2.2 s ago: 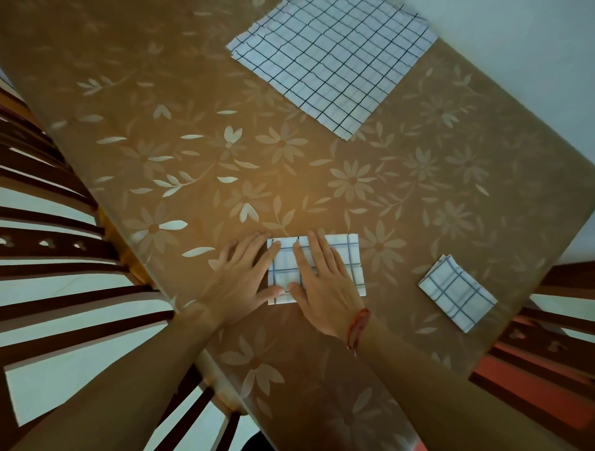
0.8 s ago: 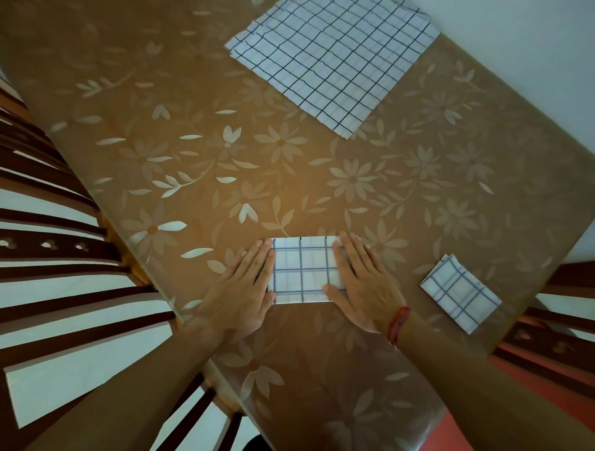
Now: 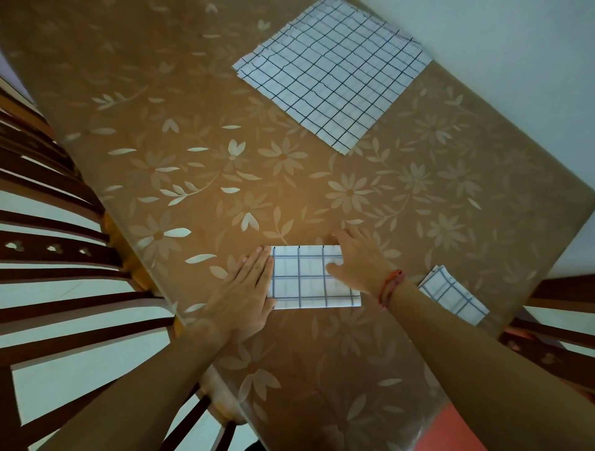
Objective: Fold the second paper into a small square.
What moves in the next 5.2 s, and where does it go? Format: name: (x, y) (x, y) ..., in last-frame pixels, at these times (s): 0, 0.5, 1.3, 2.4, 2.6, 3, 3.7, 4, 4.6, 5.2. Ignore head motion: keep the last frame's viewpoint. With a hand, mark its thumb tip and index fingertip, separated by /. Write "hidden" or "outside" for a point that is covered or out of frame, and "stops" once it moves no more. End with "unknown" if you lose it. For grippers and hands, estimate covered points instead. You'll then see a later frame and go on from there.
small folded white checked paper: (311, 276) (311, 277) (315, 272) (307, 322) (308, 321) (307, 301) (308, 293) stops
left hand: (274, 297)/(267, 259) (273, 297)/(268, 258) (290, 315)/(294, 271) (279, 364)/(281, 336) (277, 354)/(279, 332) (277, 320)/(275, 301) (279, 307)/(284, 284) (281, 305)/(281, 279) stops
right hand: (332, 266)/(331, 239) (324, 259)/(335, 258) (337, 274)/(336, 273) (343, 358)/(333, 338) (342, 351)/(335, 332) (333, 311)/(344, 324) (331, 292)/(339, 272) (299, 294)/(296, 266) (291, 299)/(292, 268) (315, 304)/(319, 269)

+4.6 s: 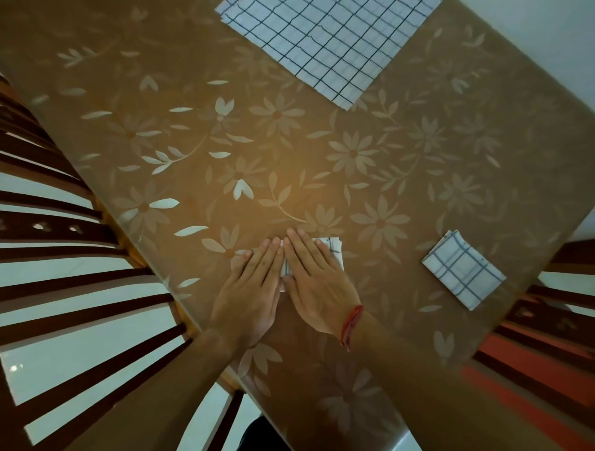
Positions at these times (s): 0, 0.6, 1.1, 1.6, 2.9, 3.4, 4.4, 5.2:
small folded white checked paper: (310, 264) (305, 265) (307, 268) (306, 278) (250, 276) (234, 246) (227, 234) (225, 231)
left hand: (278, 280)/(277, 247) (279, 279)/(280, 250) (279, 262)/(292, 230) (291, 263)/(285, 239) (208, 288)/(209, 280) (202, 260)/(191, 259) (190, 244)/(186, 238) (224, 256)/(212, 227)
right hand: (290, 271)/(291, 238) (316, 276)/(320, 239) (317, 278)/(317, 233) (315, 254)/(306, 260) (281, 264)/(283, 255) (263, 229)/(256, 226) (254, 214)/(252, 207) (226, 241)/(213, 214)

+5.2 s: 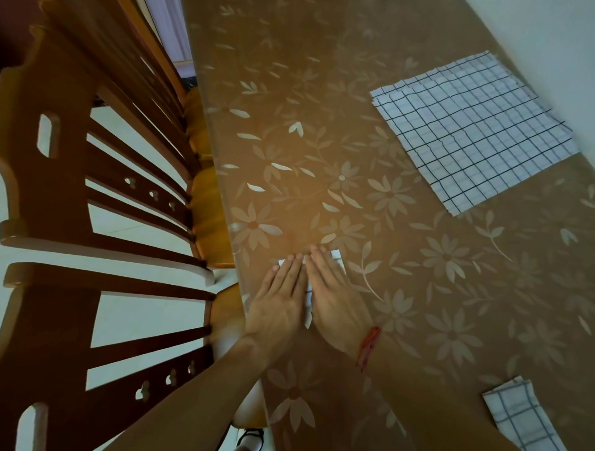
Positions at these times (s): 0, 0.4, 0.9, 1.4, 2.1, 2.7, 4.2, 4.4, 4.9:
left hand: (303, 299)/(300, 267) (299, 297)/(297, 267) (295, 303)/(287, 272) (298, 303)/(292, 269) (281, 289)/(294, 277) (281, 283)/(286, 276) (314, 342)/(293, 288) (327, 395)/(297, 309) (335, 422)/(310, 334)
right hand: (311, 287)/(308, 257) (308, 286)/(307, 256) (325, 290)/(337, 256) (341, 312)/(347, 284) (354, 258)/(335, 274) (353, 256)/(335, 271) (396, 341)/(407, 297) (419, 390)/(435, 335) (424, 432)/(439, 367)

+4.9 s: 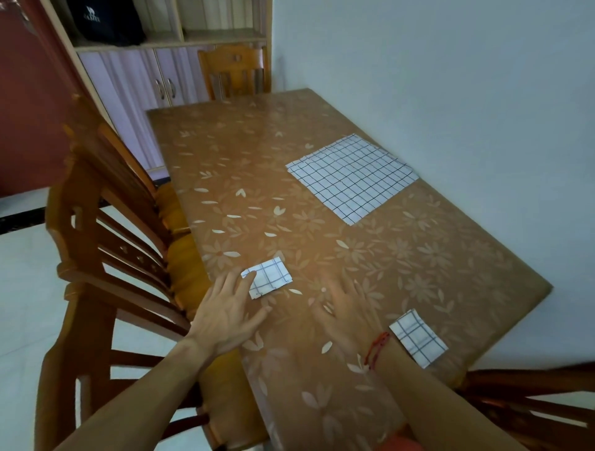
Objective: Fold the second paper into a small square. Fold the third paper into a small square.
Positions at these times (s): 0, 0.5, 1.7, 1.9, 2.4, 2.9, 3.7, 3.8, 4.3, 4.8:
left hand: (269, 303)/(254, 273) (282, 305)/(266, 275) outside outside outside outside outside outside (93, 115)/(116, 105) (153, 128)/(181, 123)
right hand: (313, 298)/(318, 272) (324, 297)/(329, 272) (13, 399)/(27, 333) outside outside outside outside outside/(22, 118) (122, 131)/(158, 123) (168, 147)/(201, 145)

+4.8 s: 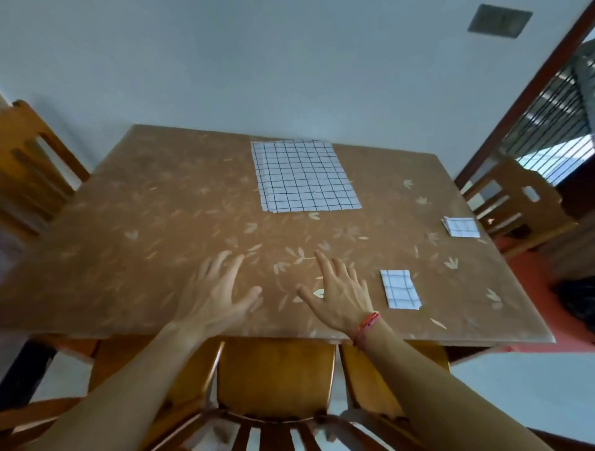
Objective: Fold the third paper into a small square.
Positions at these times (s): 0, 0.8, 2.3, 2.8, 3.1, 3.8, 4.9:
large white checked paper sheet: (305, 176) (305, 176) (305, 189) (294, 206) (280, 227) (269, 279) (278, 272)
left hand: (258, 286)/(241, 254) (261, 266)/(252, 242) (279, 223)/(277, 227) (261, 227)/(261, 232) (244, 246)/(243, 251) (200, 305)/(204, 308) (262, 327)/(267, 314)
right hand: (299, 283)/(318, 247) (292, 264)/(312, 239) (301, 227)/(309, 212) (310, 246)/(314, 228) (333, 262)/(328, 260) (330, 309)/(332, 309) (321, 234)/(325, 240)

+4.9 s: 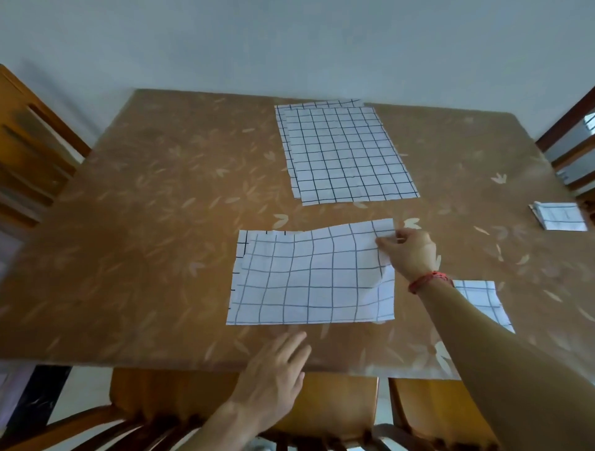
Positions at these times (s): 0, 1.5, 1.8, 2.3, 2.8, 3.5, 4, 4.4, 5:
large white checked paper sheet: (314, 275) (307, 277) (307, 277) (307, 277) (305, 276) (308, 275) (319, 275) (315, 294) (309, 330)
left hand: (303, 371)/(308, 349) (257, 347)/(244, 319) (253, 349)/(242, 318) (268, 340)/(257, 311) (304, 301)/(309, 270) (309, 300)/(311, 270) (315, 332)/(318, 288) (269, 348)/(291, 309) (231, 386)/(269, 346)
right hand: (381, 239)/(386, 246) (305, 356)/(316, 318) (349, 346)/(363, 313) (361, 336)/(373, 314) (373, 273)/(373, 279) (373, 267)/(376, 273) (357, 319)/(358, 318) (355, 373)/(345, 363) (374, 385)/(367, 370)

